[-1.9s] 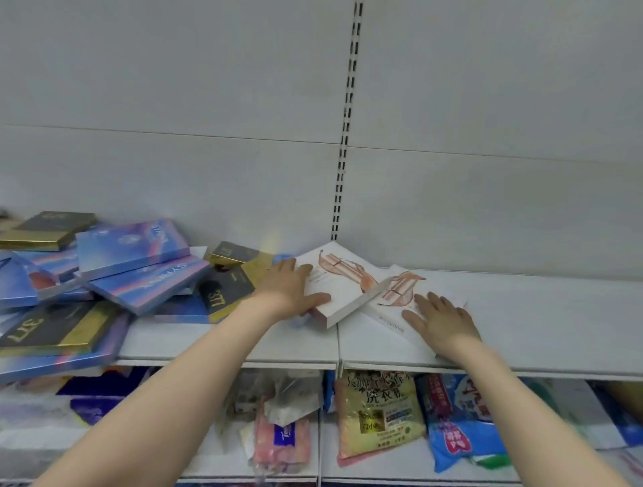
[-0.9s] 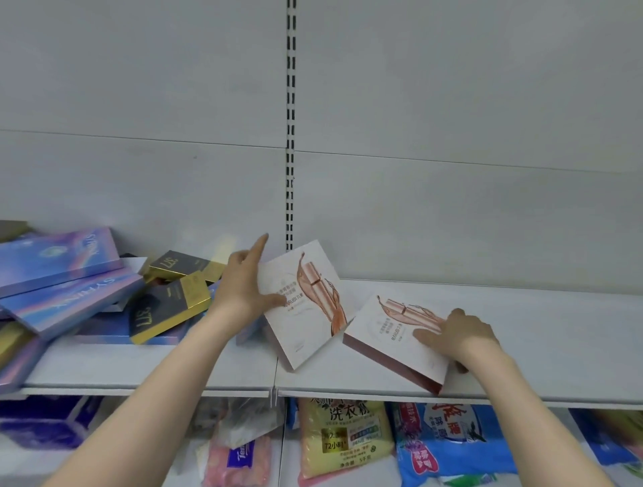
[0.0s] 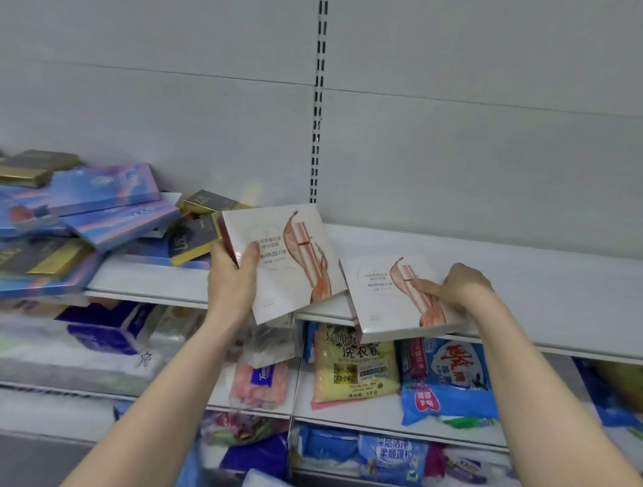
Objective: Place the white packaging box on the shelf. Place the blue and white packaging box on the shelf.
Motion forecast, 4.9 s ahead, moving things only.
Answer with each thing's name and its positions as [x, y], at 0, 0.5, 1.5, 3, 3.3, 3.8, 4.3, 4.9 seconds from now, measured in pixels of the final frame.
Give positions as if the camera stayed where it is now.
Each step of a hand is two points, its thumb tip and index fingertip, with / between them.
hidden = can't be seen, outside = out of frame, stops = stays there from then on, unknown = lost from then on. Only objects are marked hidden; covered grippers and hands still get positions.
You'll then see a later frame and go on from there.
white box with rose-gold bottle picture: [284, 261] [253, 273] outside outside outside outside outside outside
white box with rose-gold bottle picture: [402, 294] [386, 287] outside outside outside outside stops
left hand: [254, 241]/[239, 237] [216, 254]/[208, 252] outside outside outside outside outside outside
right hand: [410, 280]/[448, 292] [400, 250]/[404, 258] outside outside outside outside outside outside

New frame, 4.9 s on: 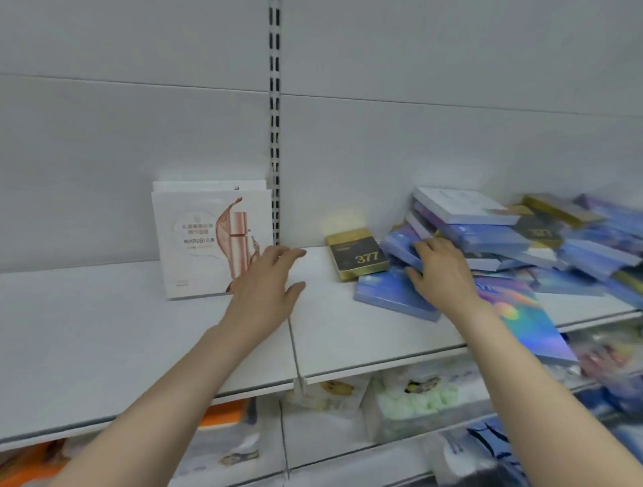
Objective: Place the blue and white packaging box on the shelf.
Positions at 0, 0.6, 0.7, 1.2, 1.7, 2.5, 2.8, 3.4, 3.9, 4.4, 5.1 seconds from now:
white box with red corner: [465, 206] [464, 206] [458, 206] [369, 226] [372, 249] [179, 337] outside outside outside outside [42, 248]
blue holographic SYRINX box: [477, 234] [477, 234] [477, 234] [463, 227] [451, 227] [325, 289] [135, 307] outside outside outside outside
left hand: [299, 282]/[302, 251] [457, 199]/[430, 181] [447, 203]/[419, 180] [370, 249]/[332, 231] [383, 263]/[358, 258] [141, 369]/[144, 359] outside outside outside outside outside
right hand: [414, 275]/[422, 258] [510, 220]/[505, 215] [514, 218]/[506, 201] [478, 232]/[478, 215] [447, 231]/[466, 200] [351, 250]/[345, 247] [173, 257]/[178, 251] outside outside outside outside

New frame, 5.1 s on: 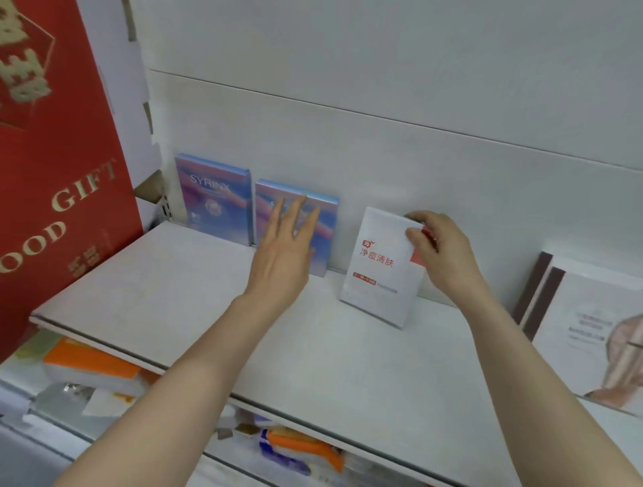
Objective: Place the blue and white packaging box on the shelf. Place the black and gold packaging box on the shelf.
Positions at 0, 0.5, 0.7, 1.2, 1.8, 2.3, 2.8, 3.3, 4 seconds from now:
white box with red corner: [386, 267] [369, 247] [369, 248] [372, 246] [365, 248] stops
left hand: [305, 247]/[311, 209] [307, 227]/[321, 188] [308, 227]/[321, 188] [305, 243]/[315, 206] [428, 381]/[440, 361] outside outside outside outside
right hand: [413, 231]/[405, 221] [395, 225]/[394, 203] [394, 225]/[393, 202] [410, 241]/[419, 214] [552, 435]/[558, 409] outside outside outside outside

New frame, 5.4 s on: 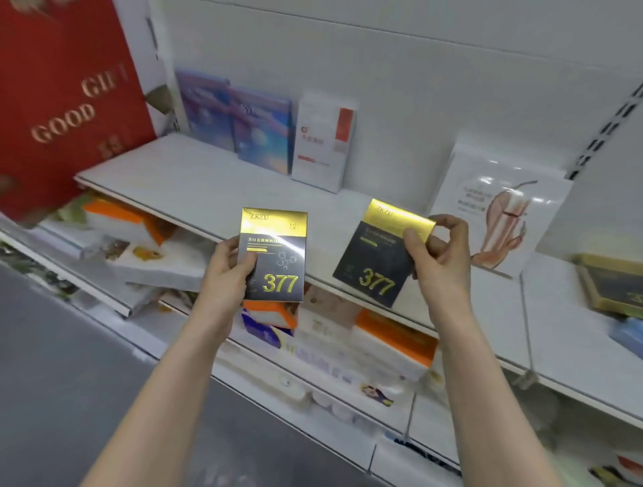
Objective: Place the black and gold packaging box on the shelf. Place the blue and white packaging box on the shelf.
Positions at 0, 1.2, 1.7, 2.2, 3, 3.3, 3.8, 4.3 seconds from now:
black and gold 377 box: [272, 255] [331, 199] [382, 187] [384, 183] [389, 184] stops
black and gold 377 box: [384, 253] [385, 165] [394, 147] stops
left hand: [252, 252]/[248, 237] [312, 177]/[317, 174] [354, 204]/[356, 182] [352, 206]/[357, 184] [471, 265]/[491, 244] [618, 319]/[640, 295] outside outside
right hand: [411, 232]/[426, 225] [371, 156]/[372, 149] [399, 162]/[396, 152] [405, 188]/[404, 158] outside outside outside outside

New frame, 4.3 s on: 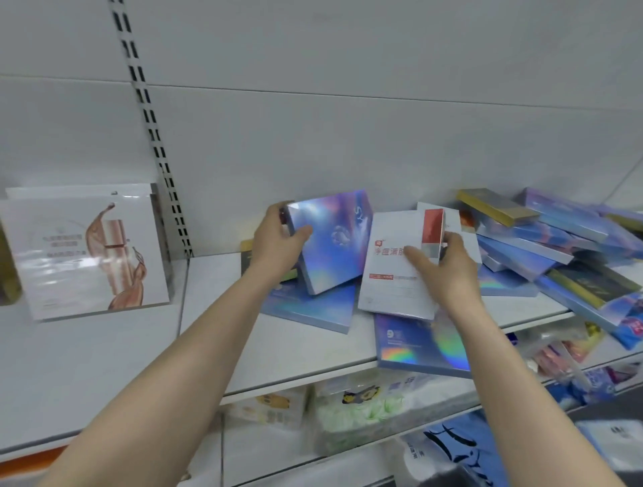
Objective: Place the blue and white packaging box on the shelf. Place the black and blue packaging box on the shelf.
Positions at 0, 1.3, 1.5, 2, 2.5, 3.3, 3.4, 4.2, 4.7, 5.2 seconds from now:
blue holographic SYRINX box: [332, 241] [87, 363] outside outside outside outside outside outside outside outside
white box with red corner: [401, 263] [231, 344] [114, 384] outside outside outside stops
left hand: [309, 225]/[291, 206] [1, 402]/outside outside outside outside outside outside outside outside outside
right hand: [406, 247]/[432, 237] [250, 297]/[250, 297] [136, 331]/[151, 323] outside outside outside outside outside outside outside

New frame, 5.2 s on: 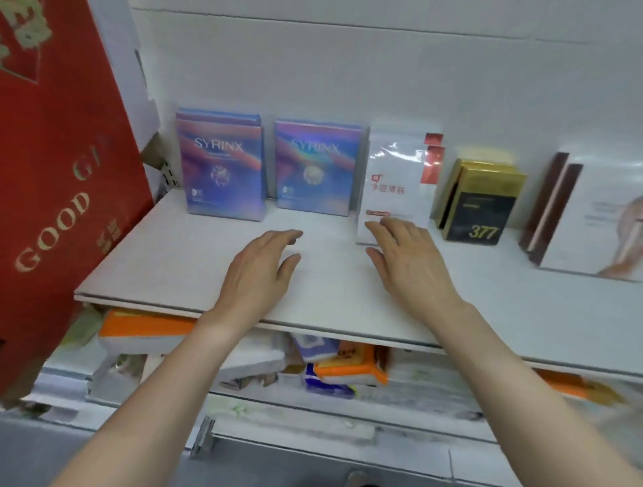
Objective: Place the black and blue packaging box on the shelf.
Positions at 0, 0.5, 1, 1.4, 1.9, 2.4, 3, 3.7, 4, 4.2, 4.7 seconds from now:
black and gold 377 box: outside outside outside outside outside outside [552, 334] [248, 316] [233, 273] [239, 252] [248, 243]
blue holographic SYRINX box: outside outside outside outside outside outside outside [368, 262] [312, 195] [304, 182] [307, 176]
left hand: [294, 253]/[299, 231] [520, 293]/[526, 270] outside outside outside outside [576, 332]/[559, 302] [219, 312]/[211, 289] [206, 263]/[199, 244] [215, 239]/[209, 223] [224, 228]/[221, 210]
right hand: [375, 248]/[376, 227] outside outside outside outside outside outside [398, 227]/[433, 201] [326, 170]/[347, 144] [331, 154]/[326, 125] [349, 159]/[344, 139]

